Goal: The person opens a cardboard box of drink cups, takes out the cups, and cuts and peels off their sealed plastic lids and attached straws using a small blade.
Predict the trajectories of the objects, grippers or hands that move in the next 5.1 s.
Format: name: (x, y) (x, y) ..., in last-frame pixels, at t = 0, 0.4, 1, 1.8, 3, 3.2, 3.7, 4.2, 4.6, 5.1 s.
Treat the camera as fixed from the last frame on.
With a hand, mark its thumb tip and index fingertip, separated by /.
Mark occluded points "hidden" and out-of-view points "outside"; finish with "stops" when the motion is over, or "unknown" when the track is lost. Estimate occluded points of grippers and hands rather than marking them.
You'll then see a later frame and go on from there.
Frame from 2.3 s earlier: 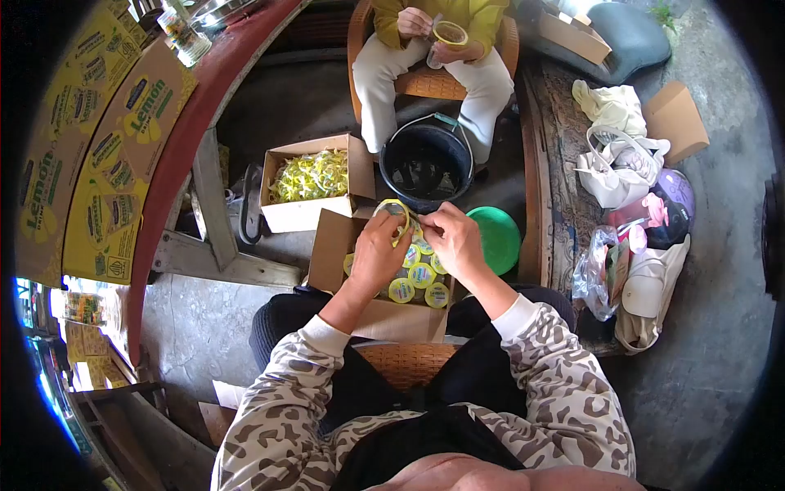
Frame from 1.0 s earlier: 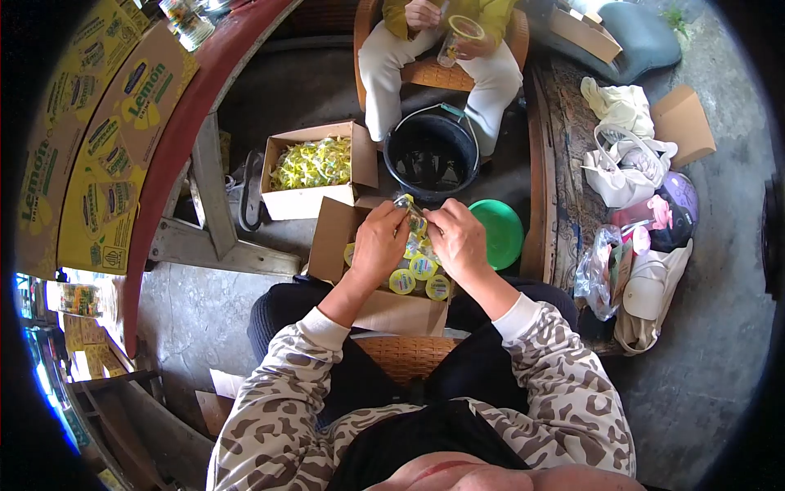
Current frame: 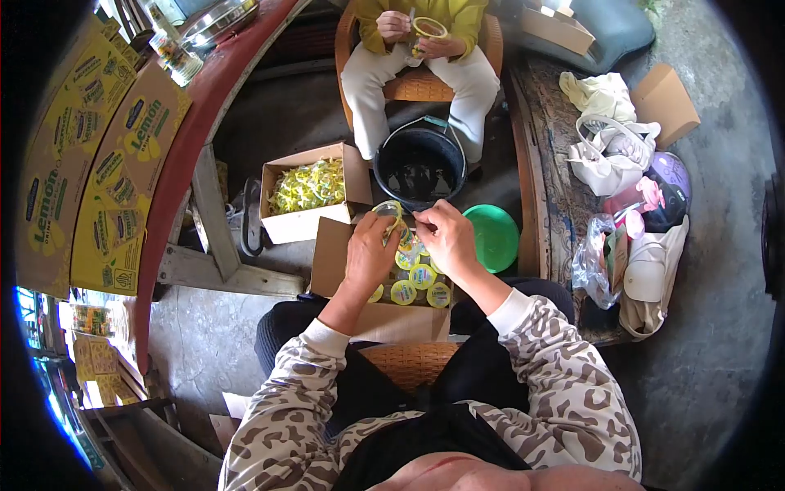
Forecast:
clear plastic drink cup with yellow rim: (388, 216) (395, 220) (385, 214) (386, 221) (400, 226) (395, 219) (375, 214) (377, 218) (384, 222) (379, 231)
left hand: (395, 228)/(393, 220) (400, 233)/(401, 228) (393, 228)/(391, 221) (397, 231)/(397, 225) (408, 242)/(410, 232) (402, 234)/(394, 211) (387, 229)/(364, 194) (388, 230)/(367, 196) (397, 233)/(380, 203) (394, 226)/(383, 205)

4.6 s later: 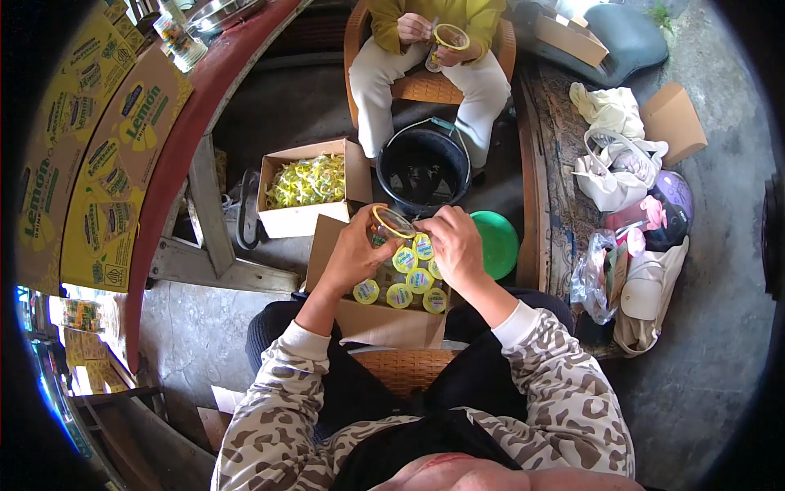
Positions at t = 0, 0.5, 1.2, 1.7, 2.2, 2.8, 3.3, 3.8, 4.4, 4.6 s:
small metal blade: (408, 222) (412, 220) (410, 223) (419, 204) (421, 213) (420, 209) (437, 198) (454, 187) (473, 175) (471, 177)
clear plastic drink cup with yellow rim: (388, 228) (382, 237) (387, 246) (384, 220) (392, 223) (395, 220) (403, 229) (388, 220) (414, 193) (412, 194)
left hand: (400, 241)/(385, 208) (398, 233)/(387, 210) (405, 242)/(401, 224) (406, 233)/(377, 193) (415, 233)/(383, 201) (419, 237)/(388, 199) (423, 247)/(395, 200) (410, 203)/(396, 206) (419, 199)/(405, 177) (413, 204)/(401, 177)
right hand: (430, 233)/(422, 228) (431, 230)/(427, 225) (432, 233)/(424, 224) (431, 224)/(435, 217) (428, 228)/(429, 221) (433, 226)/(433, 219) (451, 212)/(452, 208) (469, 200)/(470, 197) (483, 188)/(487, 184) (482, 190)/(485, 186)

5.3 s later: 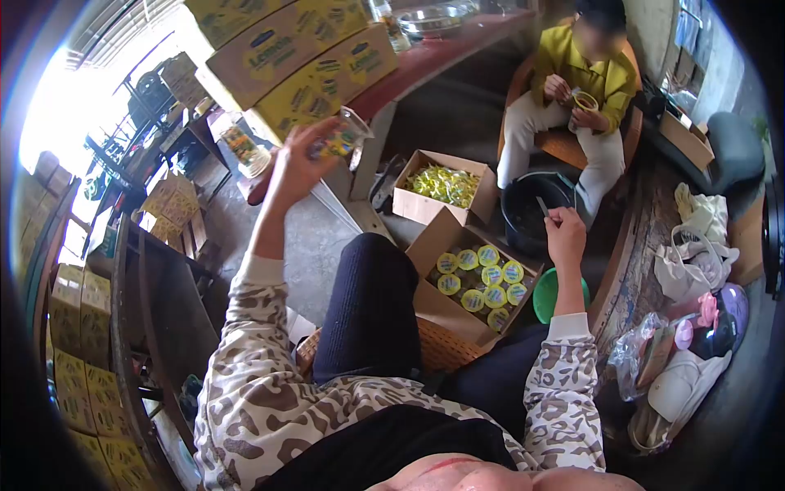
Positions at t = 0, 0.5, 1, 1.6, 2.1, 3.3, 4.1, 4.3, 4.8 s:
small metal blade: (543, 207) (523, 217) (520, 221) (516, 224) (526, 217) (553, 216) (558, 212) (556, 212) (551, 215)
clear plastic drink cup with yellow rim: (340, 137) (206, 130) (220, 130) (234, 135) (240, 138) stops
clear drink cup with yellow lid: (446, 263) (446, 263) (446, 263) (446, 263) (446, 263) (446, 263) (446, 263) (446, 263) (464, 252)
left hand: (333, 156)/(330, 123) (195, 135)/(184, 118) (216, 117)/(209, 89) (257, 144)/(241, 141) (252, 135)/(216, 136) (485, 282)/(487, 281) (467, 186)/(462, 172) (470, 248)/(469, 232) (476, 255)/(476, 232)
right hand: (549, 219)/(551, 215) (531, 227)/(534, 225) (527, 230)/(530, 228) (523, 234)/(524, 231) (535, 229)/(535, 226) (558, 226)/(561, 225) (564, 224)/(566, 222) (562, 226)/(563, 223) (558, 227)/(559, 225)

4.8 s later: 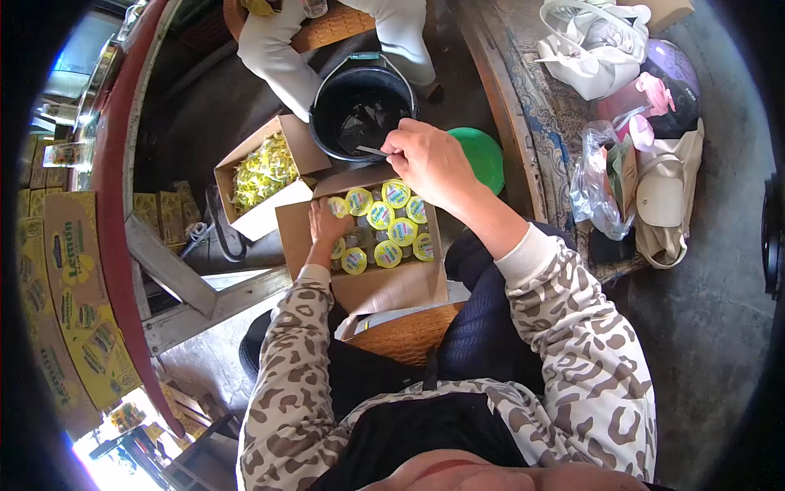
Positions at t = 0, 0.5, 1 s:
small metal blade: (373, 151) (366, 154) (323, 183)
clear drink cup with yellow lid: (337, 207) (289, 206) (332, 210)
left hand: (347, 219)/(325, 198) (263, 224)/(255, 189) (327, 242)/(293, 198)
right hand: (395, 156)/(395, 152) (393, 161)/(393, 156) (355, 180)/(344, 178)

